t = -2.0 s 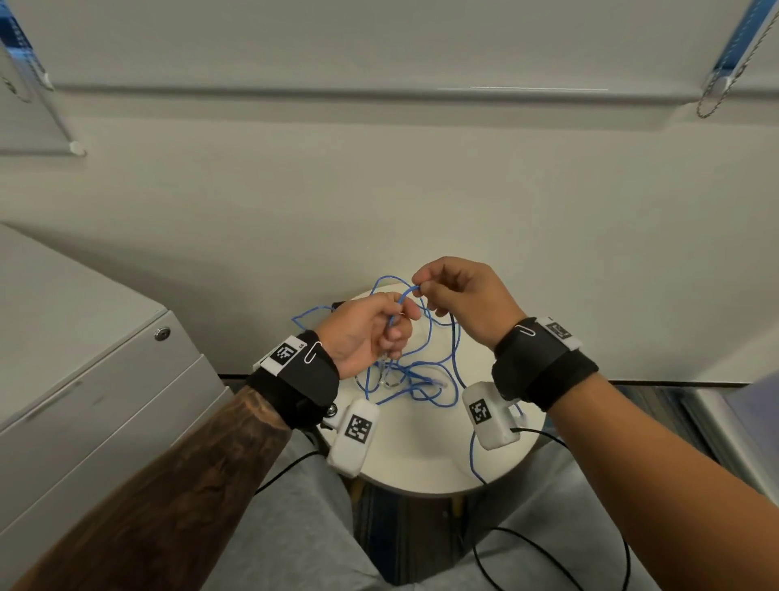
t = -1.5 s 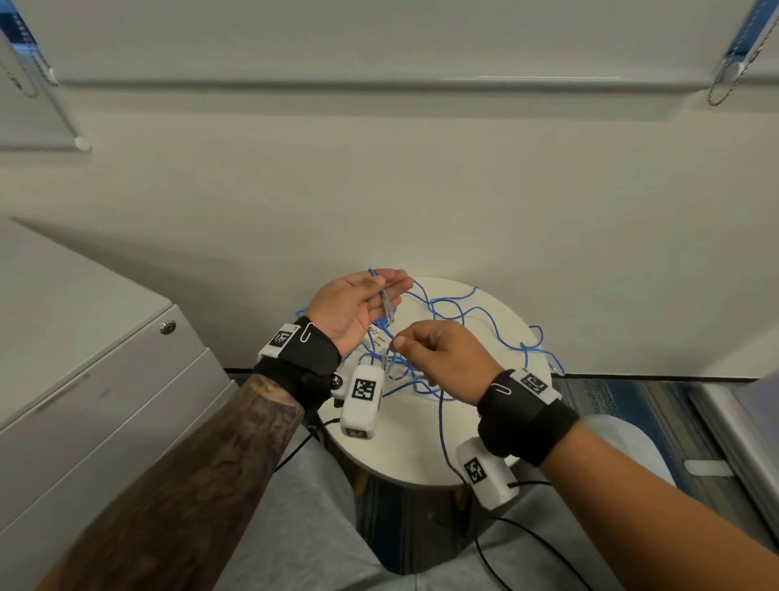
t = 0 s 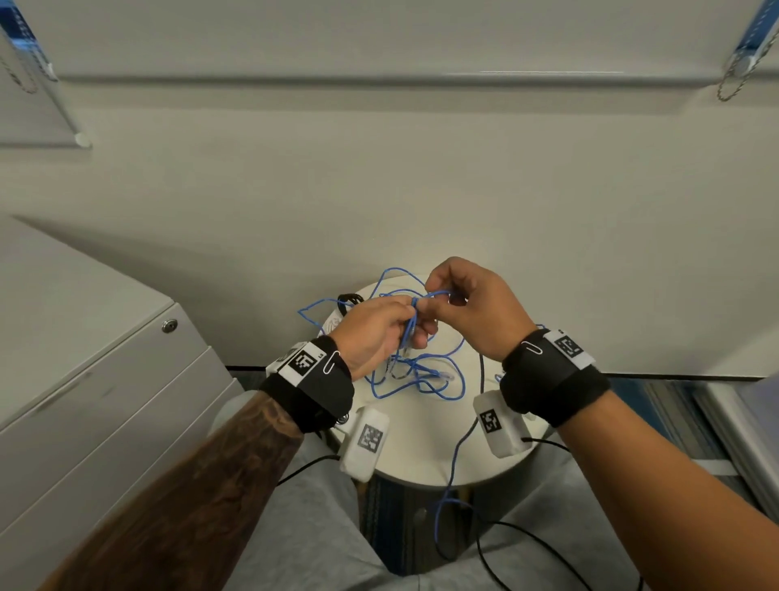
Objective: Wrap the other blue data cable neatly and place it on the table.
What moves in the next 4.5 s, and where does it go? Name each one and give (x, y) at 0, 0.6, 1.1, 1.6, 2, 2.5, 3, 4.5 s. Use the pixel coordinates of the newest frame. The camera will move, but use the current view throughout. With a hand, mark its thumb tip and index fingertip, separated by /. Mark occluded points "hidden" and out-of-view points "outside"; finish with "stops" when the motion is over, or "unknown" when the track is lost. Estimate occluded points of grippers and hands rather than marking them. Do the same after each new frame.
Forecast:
blue data cable: (410, 322) (384, 307) (409, 332) (389, 300) (385, 317) (411, 330) (376, 309) (415, 346)
left hand: (409, 310)/(432, 317) (372, 280)/(388, 275) (404, 314)/(428, 326) (381, 280)/(397, 274) (385, 304)/(403, 306) (413, 318)/(431, 327) (359, 286)/(376, 281) (405, 322)/(420, 341)
right hand: (424, 300)/(433, 292) (402, 341)/(397, 353) (422, 299)/(426, 311) (415, 326)/(404, 336) (397, 347)/(415, 368) (435, 296)/(431, 313) (397, 353)/(408, 365) (425, 351)/(433, 373)

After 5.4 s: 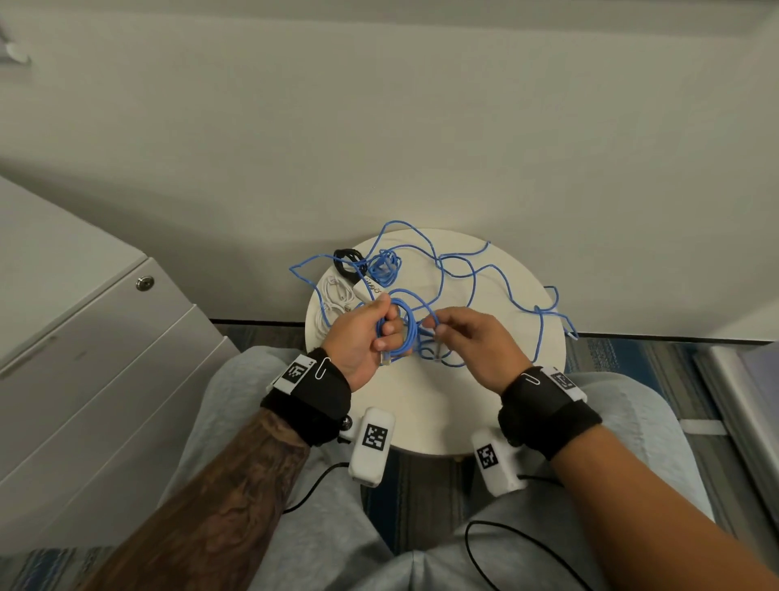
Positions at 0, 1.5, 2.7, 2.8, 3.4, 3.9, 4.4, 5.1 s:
blue data cable: (403, 327) (433, 361) (434, 371) (436, 374) (422, 336) (423, 346) (404, 327) (375, 338)
left hand: (385, 296)/(392, 317) (433, 332)/(435, 343) (429, 335)/(448, 360) (435, 348)/(444, 368) (407, 321)/(426, 315) (413, 331)/(430, 325) (388, 310)/(398, 300) (359, 323)/(373, 315)
right hand: (438, 327)/(424, 324) (442, 304)/(437, 321) (475, 287)/(469, 293) (479, 287)/(473, 293) (446, 317)/(427, 317) (418, 330)/(422, 337) (409, 349)/(400, 335) (411, 334)/(392, 327)

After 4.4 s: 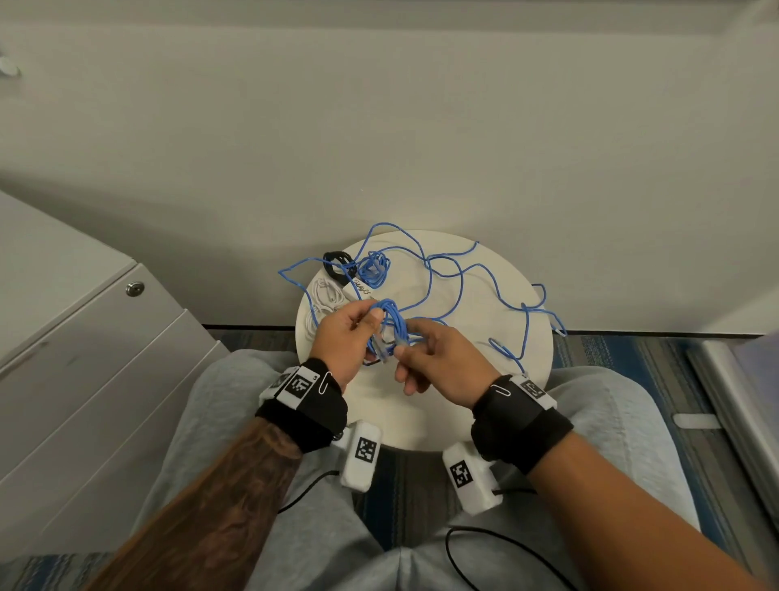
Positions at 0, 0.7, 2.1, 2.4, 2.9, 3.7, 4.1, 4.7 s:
blue data cable: (391, 327) (362, 338) (320, 295) (322, 283) (317, 282) (360, 230) (379, 254) (379, 254)
blue data cable: (461, 273) (461, 273) (461, 273) (423, 263) (431, 257) (454, 225) (451, 211) (455, 257)
left hand: (376, 310)/(385, 301) (347, 324)/(360, 316) (308, 279)/(312, 274) (308, 268)/(313, 263) (303, 270)/(306, 265) (343, 225)/(341, 226) (373, 220)/(362, 230) (386, 287)/(385, 296)
right hand: (396, 348)/(388, 335) (398, 333)/(380, 327) (391, 285)/(407, 281) (388, 298)/(398, 310) (394, 295)/(398, 306) (464, 251)/(460, 272) (457, 243)/(457, 264) (462, 255)/(462, 265)

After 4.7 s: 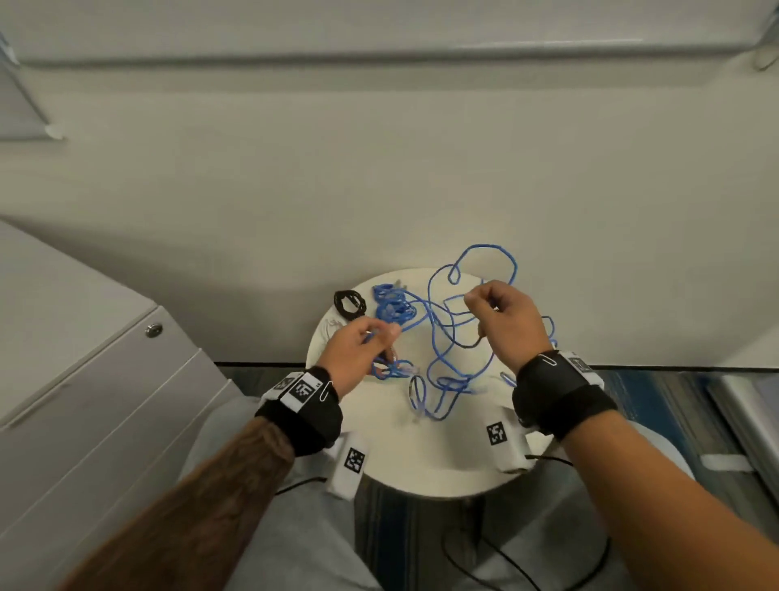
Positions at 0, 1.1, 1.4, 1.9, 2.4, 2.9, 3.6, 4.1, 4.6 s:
blue data cable: (460, 299) (416, 300) (429, 245) (414, 283) (436, 272) (358, 291) (393, 259) (332, 280) (371, 259)
left hand: (395, 326)/(393, 334) (381, 328)/(396, 351) (385, 363)/(384, 344) (377, 311)/(376, 306) (380, 330)/(385, 338) (346, 216)/(348, 201) (407, 254)/(426, 256) (363, 234)/(377, 235) (386, 211)/(406, 207)
right hand: (468, 294)/(469, 303) (435, 269)/(435, 279) (460, 226)/(452, 238) (454, 246)/(451, 258) (505, 219)/(500, 232) (418, 318)/(423, 327) (443, 219)/(439, 233) (403, 270)/(402, 288) (417, 249)/(402, 264)

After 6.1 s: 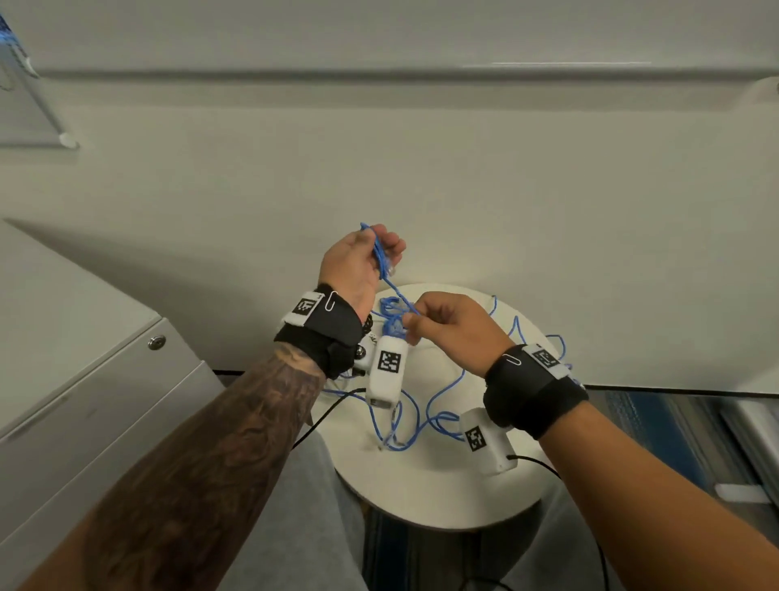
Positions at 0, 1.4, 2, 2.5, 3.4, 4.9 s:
blue data cable: (381, 260) (421, 284) (416, 282) (398, 284) (384, 278) (414, 354)
left hand: (370, 237)/(387, 235) (418, 281)/(426, 297) (404, 264)/(416, 263) (385, 257)/(399, 260) (377, 247)/(389, 273) (398, 317)/(406, 345)
right hand: (406, 316)/(414, 334) (442, 293)/(434, 301) (442, 302)/(431, 312) (425, 325)/(434, 341) (450, 305)/(447, 306) (419, 357)/(426, 384)

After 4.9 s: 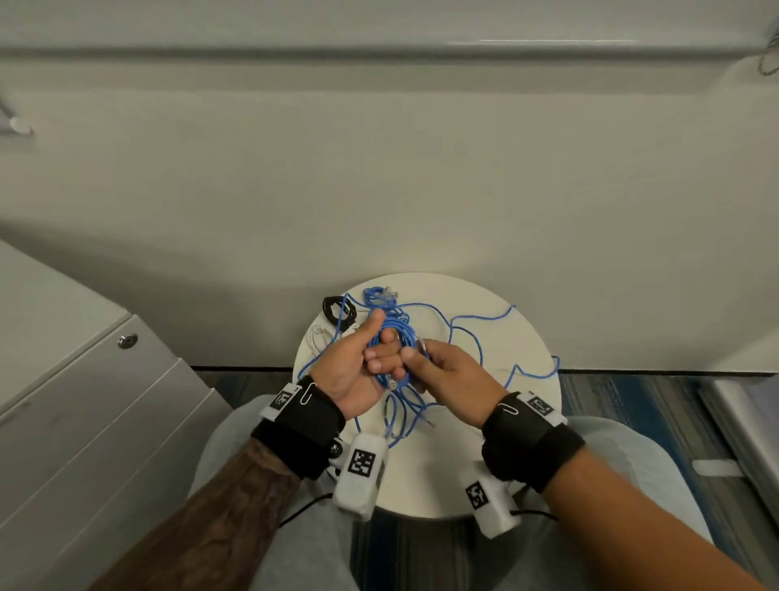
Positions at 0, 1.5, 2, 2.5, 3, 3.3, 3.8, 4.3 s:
blue data cable: (397, 347) (409, 378) (412, 381) (399, 383) (421, 394) (432, 410) (429, 417) (424, 401)
left hand: (380, 309)/(388, 338) (393, 342)/(394, 366) (413, 367)/(418, 364) (402, 354)/(404, 365) (413, 369)/(428, 369) (434, 388)/(445, 392) (441, 399)/(438, 403) (429, 379)/(432, 389)
right hand: (403, 350)/(410, 378) (421, 359)/(410, 351) (416, 346)/(424, 363) (413, 344)/(416, 346) (447, 323)/(437, 329) (441, 323)/(434, 331) (432, 321)/(426, 328) (469, 294)/(460, 298)

